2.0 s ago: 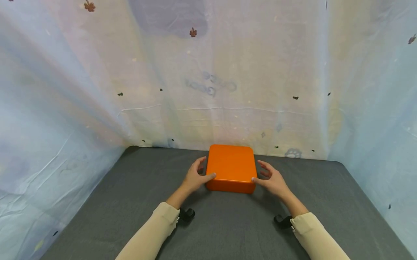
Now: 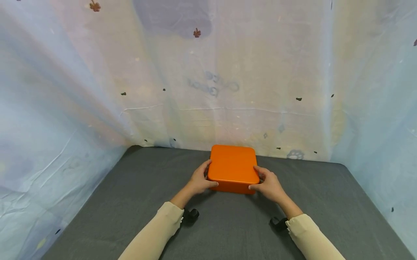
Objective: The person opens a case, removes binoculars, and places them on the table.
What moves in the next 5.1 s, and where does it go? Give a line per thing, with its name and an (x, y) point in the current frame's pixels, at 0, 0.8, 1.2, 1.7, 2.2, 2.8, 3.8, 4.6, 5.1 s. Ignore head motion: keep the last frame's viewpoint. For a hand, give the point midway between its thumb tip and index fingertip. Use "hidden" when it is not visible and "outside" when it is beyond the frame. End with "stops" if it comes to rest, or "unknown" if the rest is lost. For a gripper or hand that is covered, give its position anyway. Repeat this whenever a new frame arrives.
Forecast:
right hand: (249, 177) (249, 177) (250, 176) (249, 176) (250, 176) (250, 176) (250, 175) (250, 172) (248, 168)

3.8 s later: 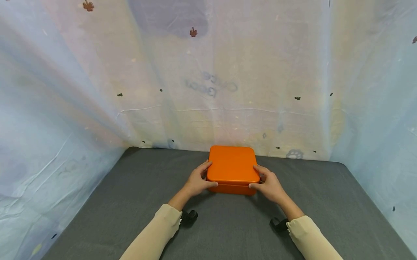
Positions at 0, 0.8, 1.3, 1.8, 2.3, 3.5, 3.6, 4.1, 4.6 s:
orange square lid: (233, 164) (233, 162) (231, 159) (227, 156) (222, 154) (200, 157) (195, 158) (187, 162) (179, 169)
left hand: (211, 172) (212, 170) (209, 167) (204, 163) (199, 162) (175, 167) (172, 167) (163, 173) (155, 179)
right hand: (250, 175) (249, 172) (247, 169) (243, 167) (239, 164) (216, 167) (213, 168) (203, 172) (195, 178)

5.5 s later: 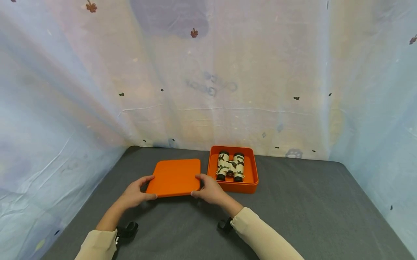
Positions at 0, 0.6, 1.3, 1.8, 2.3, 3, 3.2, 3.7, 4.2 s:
left hand: (153, 187) (152, 190) (151, 192) (155, 185) (173, 174) (198, 170) (202, 169) (206, 168) (208, 169)
right hand: (190, 185) (189, 189) (187, 192) (188, 194) (202, 197) (226, 176) (226, 173) (227, 168) (226, 167)

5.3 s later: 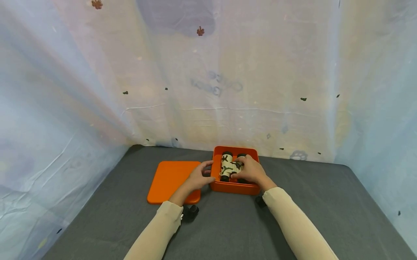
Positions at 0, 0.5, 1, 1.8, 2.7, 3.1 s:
camouflage binoculars: (234, 167) (234, 166) (233, 165) (239, 160) (253, 158) (265, 158)
right hand: (230, 169) (230, 168) (230, 166) (234, 162) (250, 158) (261, 159)

